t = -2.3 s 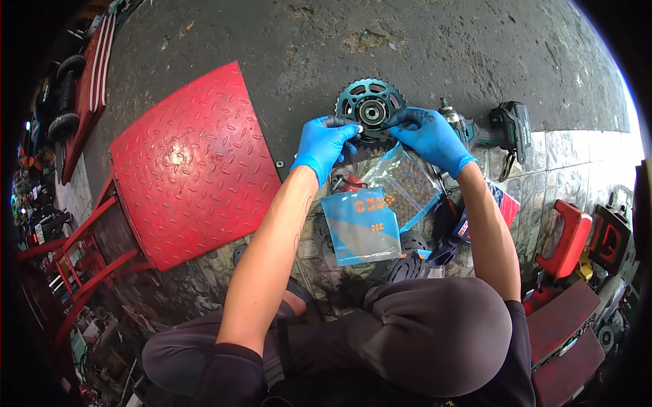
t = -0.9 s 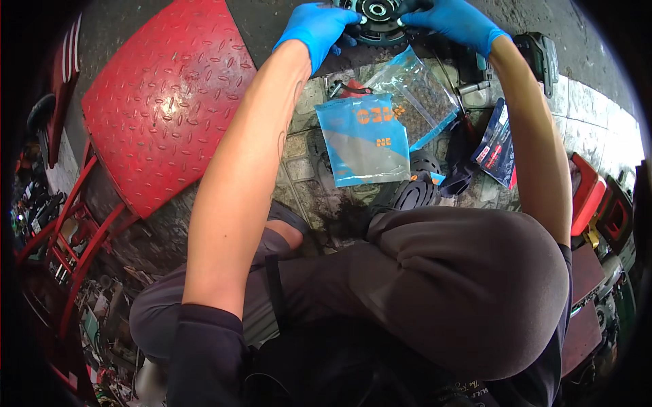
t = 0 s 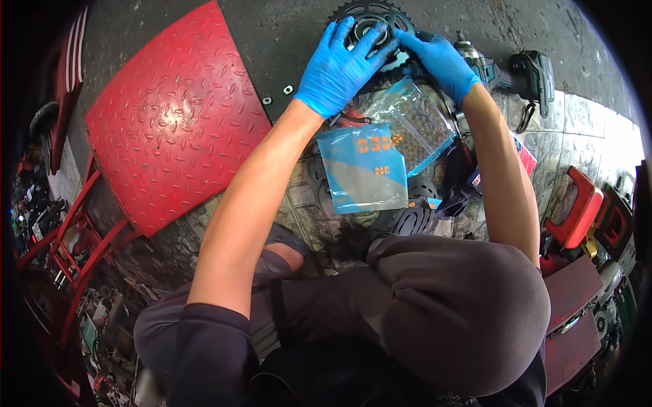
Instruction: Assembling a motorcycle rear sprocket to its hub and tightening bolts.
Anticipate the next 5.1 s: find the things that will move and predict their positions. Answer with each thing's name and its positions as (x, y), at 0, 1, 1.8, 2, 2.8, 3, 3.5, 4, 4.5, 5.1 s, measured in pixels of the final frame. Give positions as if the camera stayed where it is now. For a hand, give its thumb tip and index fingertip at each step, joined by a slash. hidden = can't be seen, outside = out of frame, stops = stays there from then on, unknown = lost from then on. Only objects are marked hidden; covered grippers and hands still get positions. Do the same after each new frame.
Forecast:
black rear sprocket with metal hub: (371, 37) (289, 90) (345, 98) (348, 101) (349, 101) (351, 102) (361, 120) (362, 127) (366, 124) (355, 79)
left hand: (369, 50)/(393, 29) (276, 109)/(273, 85) (333, 121)/(330, 87) (335, 124)/(331, 88) (340, 123)/(336, 87) (341, 125)/(339, 90) (340, 134)/(348, 98) (353, 116)/(356, 94) (362, 125)/(361, 86) (327, 90)/(312, 69)
right hand: (399, 33)/(399, 46) (349, 117)/(353, 109) (340, 95)/(342, 81) (387, 86)/(382, 80) (363, 90)/(357, 84) (363, 89)/(358, 80) (386, 104)/(382, 86) (380, 137)/(373, 100) (378, 149)/(385, 106) (364, 106)/(360, 65)

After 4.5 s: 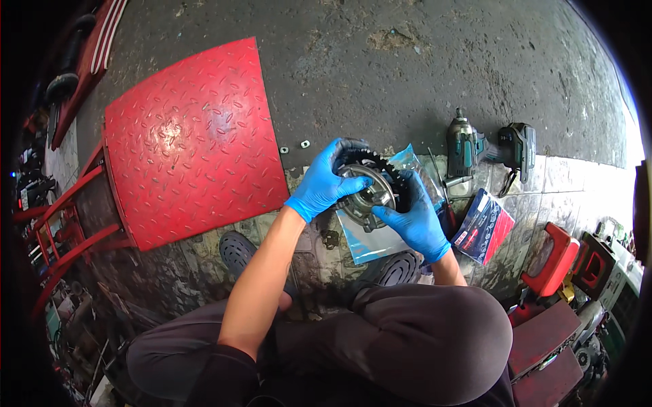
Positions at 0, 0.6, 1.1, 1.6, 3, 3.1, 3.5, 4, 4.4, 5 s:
black rear sprocket with metal hub: (369, 188) (365, 147) (341, 157) (325, 166) (353, 172) (353, 171) (349, 175) (346, 176) (356, 169) (354, 160)
steel sprocket bolt: hidden hidden hidden hidden (340, 129) (339, 136) (332, 153) (338, 158) hidden hidden
left hand: (366, 189)/(370, 155) (338, 152)/(327, 131) (313, 168)/(318, 159) (298, 170)/(301, 160) (322, 169)/(330, 154) (323, 169)/(331, 153) (323, 169)/(331, 153) (330, 168)/(333, 155) (352, 161)/(350, 151) (341, 136)/(345, 139)
right hand: (377, 212)/(386, 174) (369, 173)/(374, 139) (332, 192)/(339, 162) (396, 153)/(394, 141) (353, 133)/(341, 126) (349, 137)/(337, 132) (346, 156)/(334, 145) (354, 163)/(345, 150) (367, 158)/(372, 149) (361, 141)/(368, 133)

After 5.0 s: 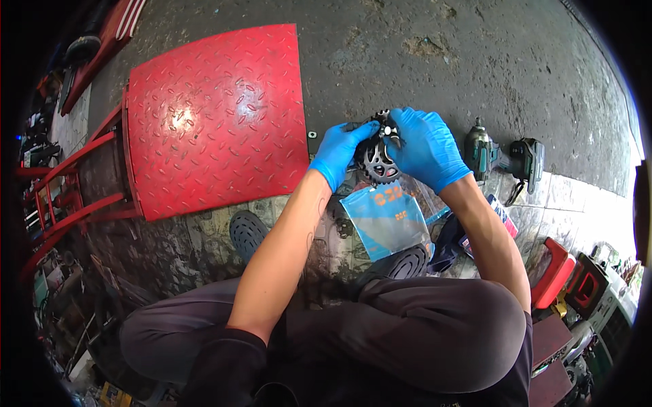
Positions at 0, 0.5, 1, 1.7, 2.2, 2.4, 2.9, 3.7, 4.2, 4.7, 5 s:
black rear sprocket with metal hub: (380, 151) (377, 153) (378, 154) (410, 170) (406, 180) (397, 183) (388, 179) (385, 179) stops
left hand: (371, 127)/(373, 131) (367, 125)/(371, 131) (363, 133)/(370, 133) (383, 163)/(388, 157) (329, 135)/(329, 130) (373, 145)/(372, 141) (384, 155)/(385, 154) (386, 152)/(384, 157) (377, 179)/(381, 169) (371, 169)/(374, 165) (372, 164)/(374, 162)
right hand: (391, 133)/(397, 127) (386, 133)/(392, 127) (384, 131)/(391, 125) (425, 125)/(417, 143) (426, 134)/(422, 150) (408, 140)/(410, 152) (410, 161)/(405, 148) (402, 177)/(401, 151) (390, 191)/(399, 178) (395, 179)/(405, 176) (396, 176)/(405, 173)

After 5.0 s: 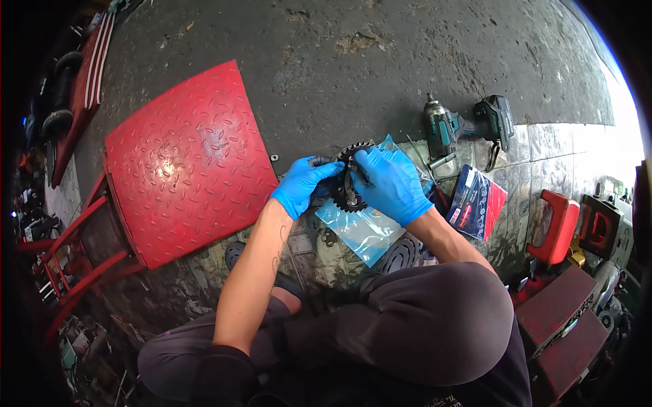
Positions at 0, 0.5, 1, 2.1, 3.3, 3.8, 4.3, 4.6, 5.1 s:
black rear sprocket with metal hub: (351, 179) (350, 178) (350, 180) (323, 129) (323, 129) (323, 129) (324, 130) (322, 148) (325, 158)
small oblong silver nut: (274, 158) (274, 158) (274, 158) (274, 158) (274, 158) (277, 148) (280, 139) (280, 137) hidden
left hand: (335, 170)/(338, 167) (335, 169)/(339, 166) (335, 166)/(341, 164) (307, 156)/(313, 152) (258, 163)/(262, 160) (277, 161)/(275, 155) (278, 145)/(279, 137) (274, 142)/(278, 134) (315, 154)/(320, 147)
right hand: (359, 175)/(367, 170) (357, 170)/(366, 164) (355, 167)/(362, 161) (353, 182)/(350, 172) (321, 112)/(316, 117) (316, 110)/(323, 104) (316, 117)/(321, 110) (330, 137)/(321, 124) (346, 160)/(336, 151)

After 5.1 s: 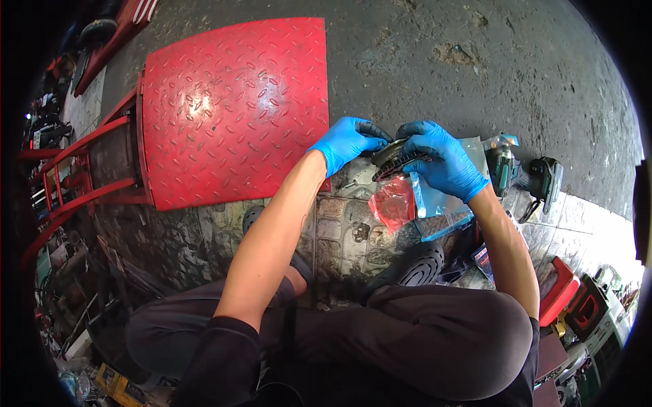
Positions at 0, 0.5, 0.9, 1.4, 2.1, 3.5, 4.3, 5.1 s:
black rear sprocket with metal hub: (397, 158) (397, 157) (398, 158) (406, 149) (416, 153) (423, 159) (420, 153) (401, 147)
right hand: (413, 166)/(408, 153) (412, 167)/(408, 153) (413, 167)/(405, 153) (414, 157)/(420, 140) (422, 174)/(427, 163) (452, 185)/(456, 174) (439, 175)/(441, 166) (415, 139)/(425, 139)

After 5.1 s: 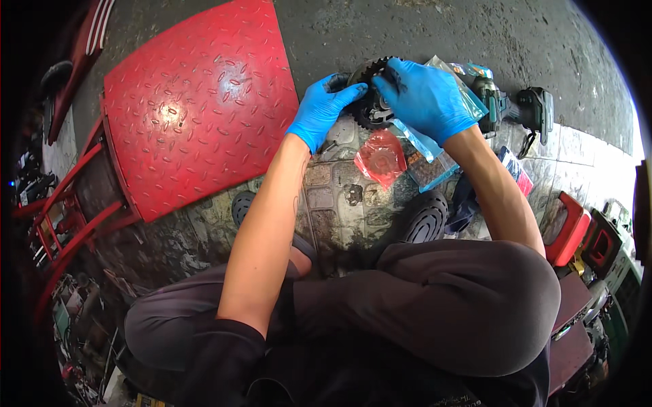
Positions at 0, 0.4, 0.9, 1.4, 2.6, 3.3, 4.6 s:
black rear sprocket with metal hub: (374, 94) (372, 94) (373, 90) (375, 94) (381, 94) (376, 99) (286, 95)
empty blue plastic bag with orange lettering: (453, 102) (453, 102) (453, 102) (453, 102) (453, 102) (442, 127) (508, 225)
clear and blue bag containing a chain: (430, 168) (430, 168) (430, 168) (430, 168) (430, 168) (430, 168) (380, 191)
small red plastic packet: (381, 158) (381, 158) (381, 158) (381, 158) (381, 158) (381, 158) (342, 212)
steel sprocket bolt: (327, 148) (327, 148) (361, 129) (398, 111) hidden hidden hidden
left hand: (362, 89)/(360, 82) (354, 89)/(356, 83) (344, 78)/(352, 77) (349, 86)/(350, 85) (358, 101)/(358, 99) (360, 81)/(361, 78) (262, 101)/(274, 89)
right hand: (387, 83)/(399, 82) (375, 85)/(388, 82) (344, 152)/(338, 147) (408, 115)/(405, 109) (386, 102)/(390, 92) (459, 101)/(461, 89) (395, 175)/(399, 168)

